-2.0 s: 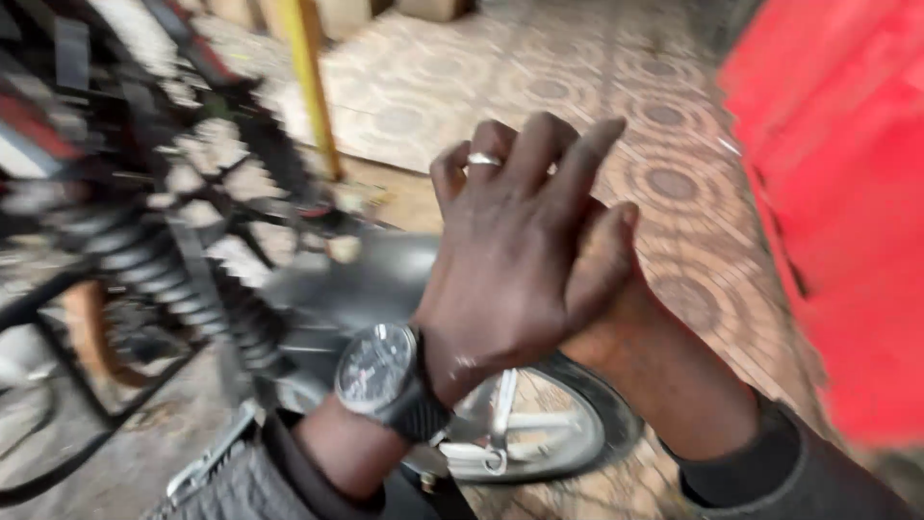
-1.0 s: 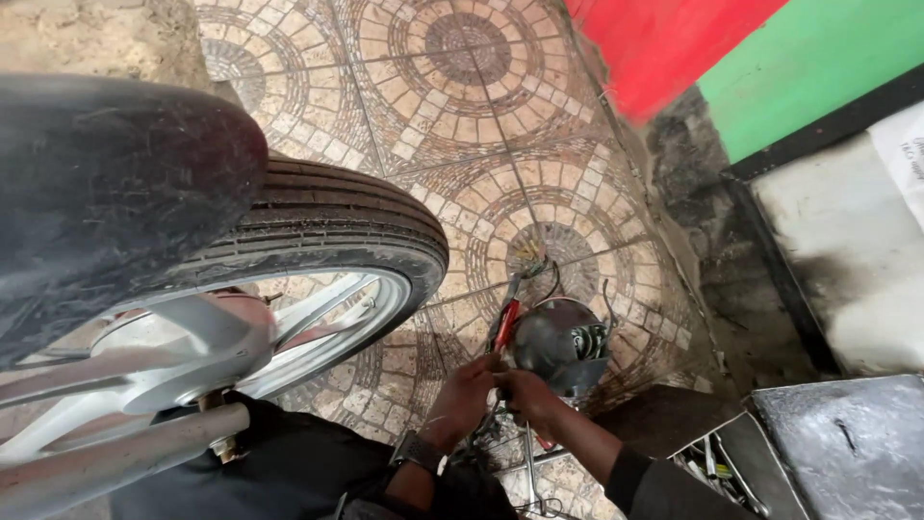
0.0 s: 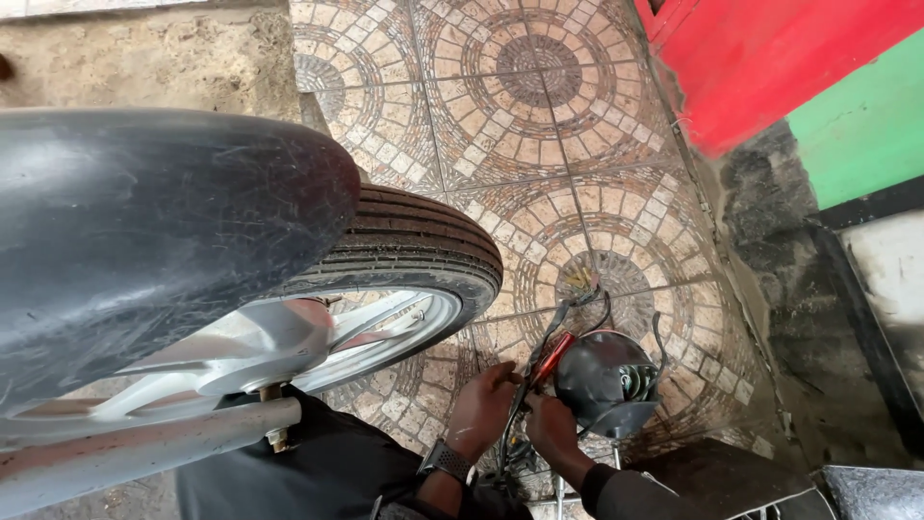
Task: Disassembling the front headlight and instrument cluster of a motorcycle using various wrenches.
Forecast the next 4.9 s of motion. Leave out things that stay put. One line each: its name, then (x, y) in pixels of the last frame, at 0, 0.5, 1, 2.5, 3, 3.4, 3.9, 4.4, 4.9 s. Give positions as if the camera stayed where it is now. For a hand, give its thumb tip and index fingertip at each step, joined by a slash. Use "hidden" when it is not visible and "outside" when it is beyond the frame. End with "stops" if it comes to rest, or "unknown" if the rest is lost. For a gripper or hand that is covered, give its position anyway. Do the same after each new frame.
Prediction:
Y-shaped chrome socket wrench: hidden hidden hidden (617, 483) (597, 459) (631, 345) (521, 140) hidden hidden
left hand: (507, 381)/(516, 366) (516, 389)/(521, 392) (429, 287)/(414, 265) (563, 475)/(568, 468) (585, 499)/(579, 460) (588, 365)/(594, 339) (332, 181)/(333, 94) unknown
right hand: (533, 414)/(526, 408) (539, 417)/(522, 405) (425, 261)/(411, 251) (549, 501)/(574, 502) (586, 443)/(597, 454) (650, 274)/(628, 266) (513, 173)/(556, 158) unknown

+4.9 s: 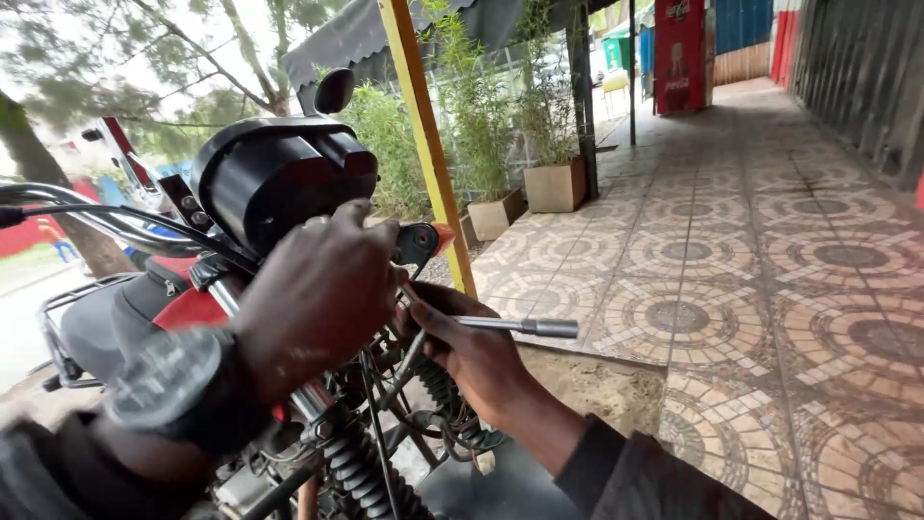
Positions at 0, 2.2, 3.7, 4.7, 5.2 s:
Y-shaped chrome socket wrench: (430, 321) (411, 287) (420, 291) (418, 277) (413, 275)
left hand: (378, 259)/(382, 248) (326, 215)/(350, 201) (322, 240)/(360, 193) (349, 218)/(375, 156) (337, 188)/(367, 136)
right hand: (416, 309)/(401, 289) (386, 264)/(377, 246) (394, 264)/(391, 256) (384, 253)/(371, 237) (387, 253)/(382, 237)

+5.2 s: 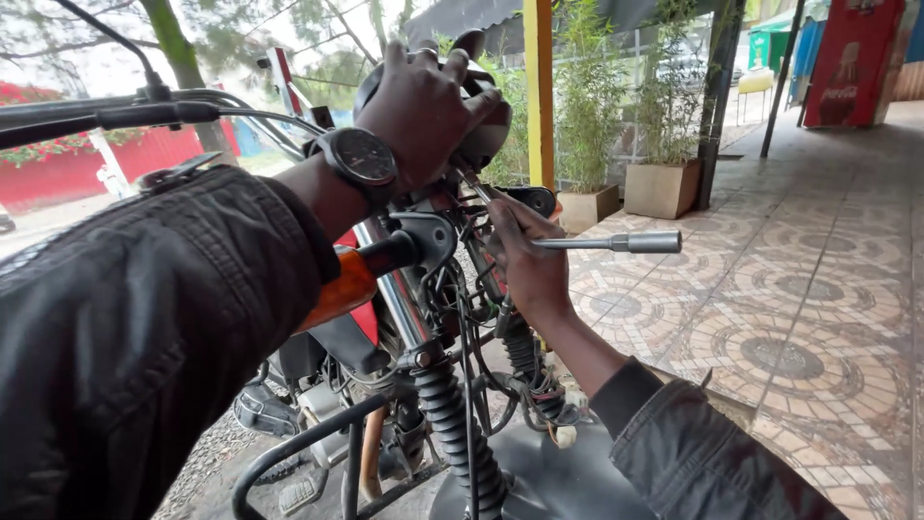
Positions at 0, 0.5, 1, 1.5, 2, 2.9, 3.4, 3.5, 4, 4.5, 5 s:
Y-shaped chrome socket wrench: (514, 240) (513, 246) (513, 247) (516, 259) (511, 257) (519, 250) (520, 255) (521, 245) stops
left hand: (456, 138)/(497, 87) (458, 144)/(497, 93) (459, 142)/(496, 96) (471, 143)/(507, 99) (478, 172)/(462, 176) (458, 180)/(492, 169) (477, 186)/(478, 195) (484, 182)/(473, 188) (485, 192)/(480, 186) (511, 232)/(506, 227) (507, 223)/(508, 230)
right hand: (495, 210)/(490, 195) (493, 211)/(489, 199) (494, 212)/(483, 204) (485, 235)/(484, 191) (500, 240)/(492, 209) (519, 261)/(512, 231) (531, 276)/(505, 218) (529, 259)/(513, 221) (535, 257)/(539, 249) (524, 265)/(508, 238) (554, 313)/(534, 293)

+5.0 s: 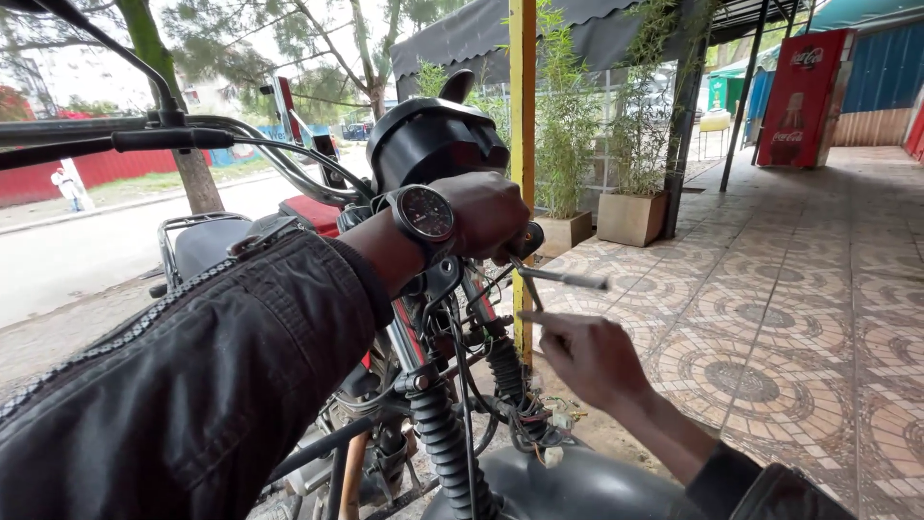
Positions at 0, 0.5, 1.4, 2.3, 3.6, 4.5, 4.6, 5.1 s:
left hand: (503, 251)/(503, 257) (491, 249)/(489, 260) (498, 240)/(496, 250) (491, 234)/(490, 245) (518, 245)/(518, 244) (502, 234)/(525, 234) (496, 227)/(521, 229) (489, 222)/(516, 229)
right hand: (545, 338)/(526, 318) (541, 349)/(512, 312) (555, 307)/(562, 267) (538, 342)/(513, 318) (522, 285)/(532, 271) (533, 355)/(493, 339) (538, 352)/(505, 337) (565, 316)/(573, 266)

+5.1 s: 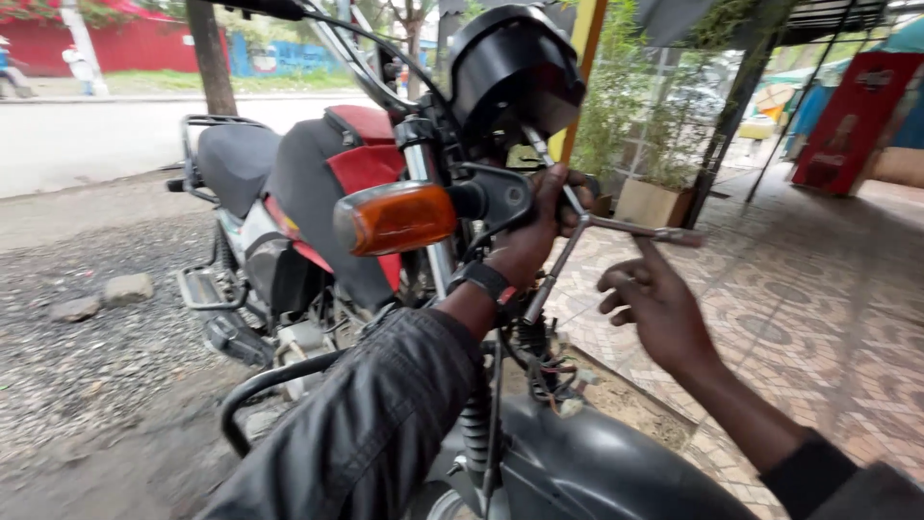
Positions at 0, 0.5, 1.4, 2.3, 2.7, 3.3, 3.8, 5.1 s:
Y-shaped chrome socket wrench: (585, 220) (585, 222) (578, 231) (598, 237) (595, 242) (626, 268) (717, 350) outside
left hand: (558, 166)/(582, 180) (555, 158)/(580, 175) (547, 156)/(571, 176) (529, 139)/(544, 144) (531, 141)/(545, 150) (554, 183)/(559, 174) (582, 262)/(595, 271) outside
right hand: (617, 278)/(633, 230) (603, 306)/(594, 254) (614, 307)/(648, 239) (609, 231)/(597, 224) (605, 233)/(595, 229) (640, 260)/(625, 256) (734, 348)/(712, 343) outside

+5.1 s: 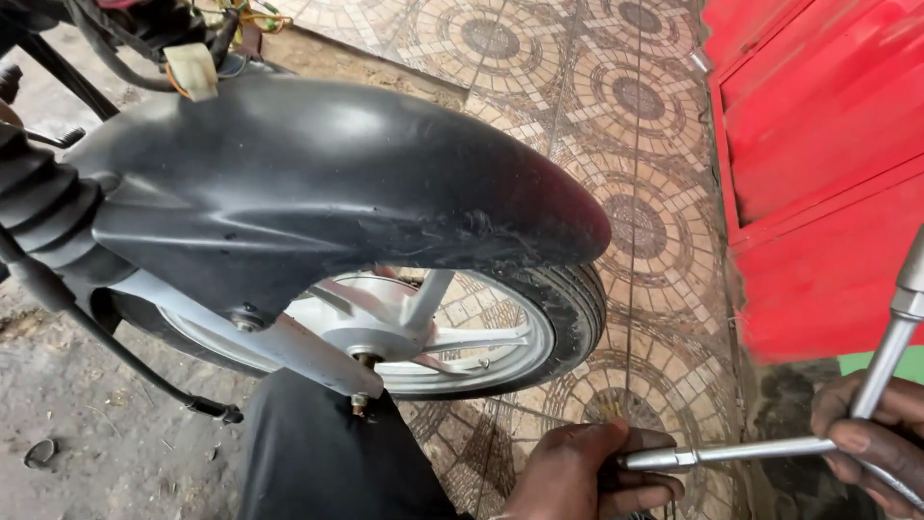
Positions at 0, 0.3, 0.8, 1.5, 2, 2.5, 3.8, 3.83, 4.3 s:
Y-shaped chrome socket wrench: (840, 443) (841, 442) (713, 425) (576, 483) (558, 490) (534, 473) hidden hidden hidden
left hand: (622, 418)/(661, 443) (608, 425)/(653, 439) (600, 434)/(617, 423) (528, 503)/(515, 515) outside (585, 462)/(579, 464) (366, 147)/(381, 92) (361, 137)/(378, 89) (374, 193)/(397, 135)
right hand: (837, 424)/(817, 433) (843, 420)/(822, 429) (714, 397)/(703, 426) (561, 475)/(569, 478) (549, 478)/(553, 478) (481, 450)/(485, 448) (344, 200)/(376, 37) (345, 200)/(376, 40) (386, 263)/(397, 72)

